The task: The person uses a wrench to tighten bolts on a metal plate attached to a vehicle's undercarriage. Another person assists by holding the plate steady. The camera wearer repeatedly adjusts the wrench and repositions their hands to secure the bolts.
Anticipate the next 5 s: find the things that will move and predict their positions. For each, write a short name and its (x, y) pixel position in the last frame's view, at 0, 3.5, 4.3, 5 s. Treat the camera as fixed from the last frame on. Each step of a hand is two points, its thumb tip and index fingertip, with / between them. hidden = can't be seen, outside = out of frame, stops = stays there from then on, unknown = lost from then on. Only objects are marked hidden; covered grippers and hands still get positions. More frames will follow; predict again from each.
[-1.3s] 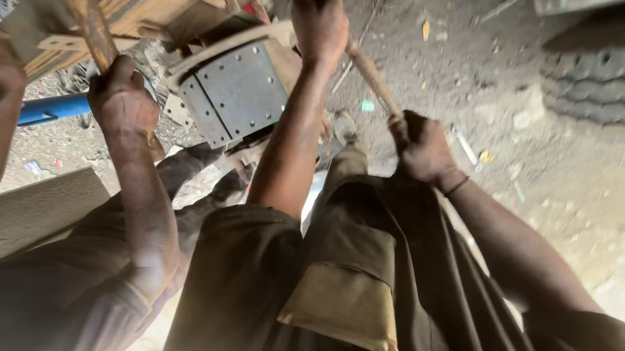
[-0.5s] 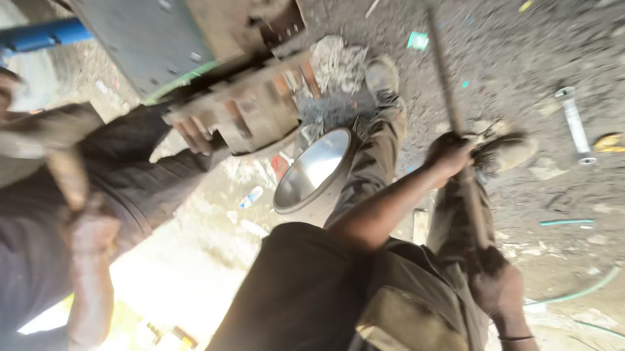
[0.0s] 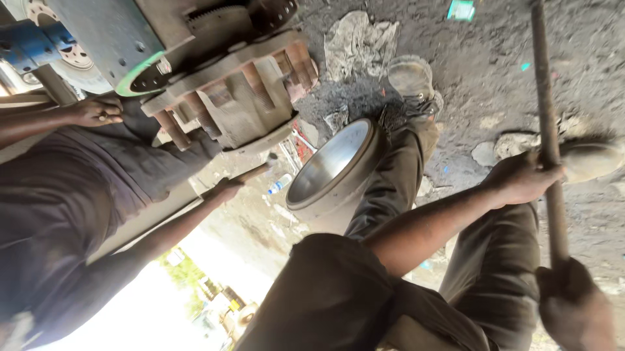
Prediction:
long metal pry bar: (550, 151) hidden (518, 217) (486, 11)
left hand: (565, 173)/(552, 175) (212, 65)/(183, 49) (502, 229)/(493, 213) (584, 187)/(530, 141)
right hand: (542, 274)/(553, 274) (538, 315)/(555, 306) (533, 319)/(544, 309) (480, 317)/(476, 304)

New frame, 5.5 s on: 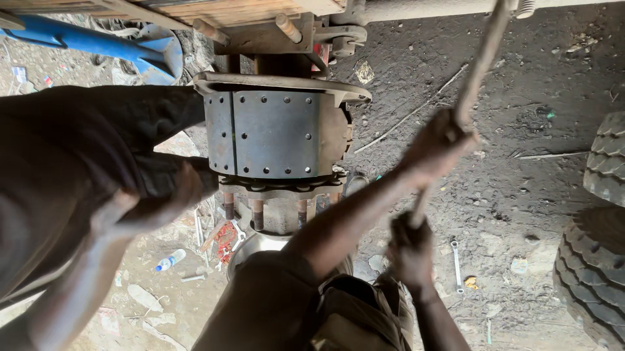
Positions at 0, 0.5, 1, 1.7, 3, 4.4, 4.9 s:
long metal pry bar: (459, 122) (416, 145) (430, 234) (451, 306) (441, 268) (565, 231) (537, 142)
left hand: (469, 135)/(450, 145) (431, 154)/(423, 155) (444, 268)/(433, 266) (286, 117)/(273, 110) (277, 105)/(263, 104) unknown
right hand: (389, 223)/(394, 226) (392, 249)/(395, 249) (422, 335)/(429, 329) (429, 294)/(429, 303) (427, 266)/(431, 273) (542, 250)/(543, 241) (466, 271)/(478, 262)

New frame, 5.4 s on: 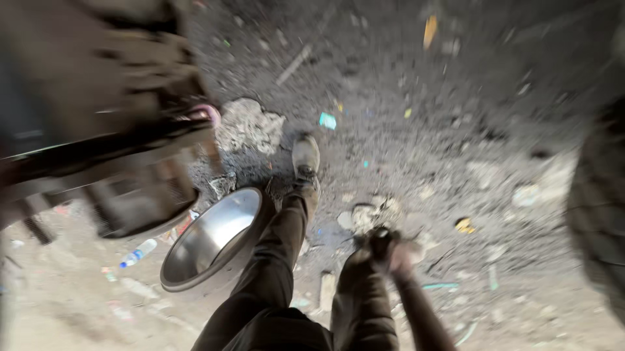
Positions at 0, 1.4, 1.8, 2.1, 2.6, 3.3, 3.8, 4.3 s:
silver ring wrench: (383, 244) outside outside outside outside outside outside outside
left hand: (76, 40)/(19, 12) outside outside outside outside outside outside outside

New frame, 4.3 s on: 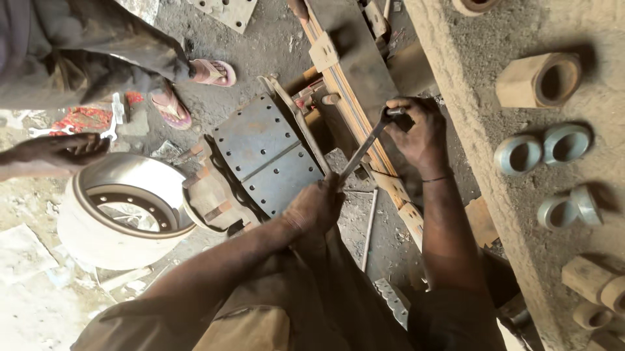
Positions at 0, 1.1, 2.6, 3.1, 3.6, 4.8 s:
silver ring wrench: (357, 158) (339, 91) (373, 178) (386, 188) (382, 189) (317, 89)
left hand: (335, 192)/(330, 177) (288, 58)/(283, 40) (353, 233)/(349, 222) (398, 226)/(387, 237) (382, 228)/(376, 239) (354, 156)/(360, 151)
right hand: (383, 124)/(392, 107) (382, 116)/(394, 102) (384, 122)/(379, 108) (392, 123)/(382, 112) (391, 121)/(387, 116) (371, 116)/(383, 104)

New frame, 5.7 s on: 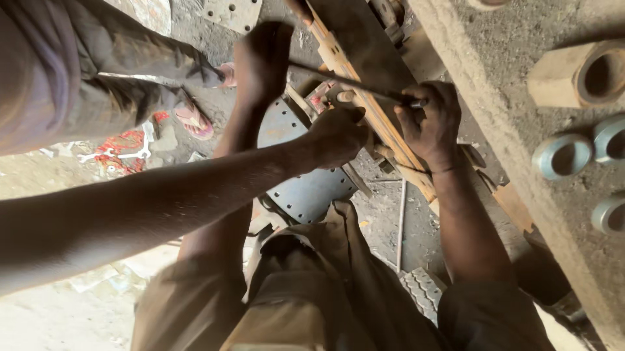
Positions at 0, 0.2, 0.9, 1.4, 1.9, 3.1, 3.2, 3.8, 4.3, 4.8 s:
silver ring wrench: (327, 76) (355, 107) (338, 139) (332, 112) (356, 158) (347, 129) (329, 116) (340, 120) (362, 168) (367, 170)
left hand: (365, 125)/(367, 120) (352, 109)/(362, 119) (302, 163)/(304, 151) (286, 127)/(281, 133) (328, 193)/(317, 189) (274, 159)/(252, 149) (274, 159)/(252, 149) (270, 158)/(247, 151) (267, 157)/(251, 155) (269, 157)/(252, 155)
right hand: (392, 103)/(406, 91) (393, 104)/(405, 91) (386, 108)/(399, 89) (383, 104)/(395, 90) (394, 112)/(406, 100) (345, 140)/(328, 135) (330, 130)/(314, 120) (323, 121)/(304, 121) (357, 168)/(344, 167) (362, 180)/(350, 184)

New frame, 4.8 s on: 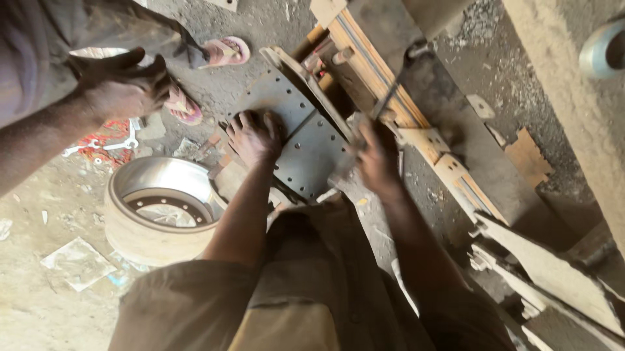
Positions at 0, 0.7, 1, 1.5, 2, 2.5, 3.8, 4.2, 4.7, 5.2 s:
silver ring wrench: (375, 115) (398, 122) (334, 75) (407, 130) (368, 111) (338, 40) (342, 47) (411, 125) (380, 111) (408, 121)
right hand: (371, 125)/(358, 134) (378, 141)/(375, 152) (331, 73)/(322, 69) (397, 130)/(387, 149) (351, 125)/(349, 120) (326, 47)/(317, 46) (367, 49)/(345, 53) (409, 112)/(395, 130) (379, 88)/(370, 89) (398, 112)/(390, 116)

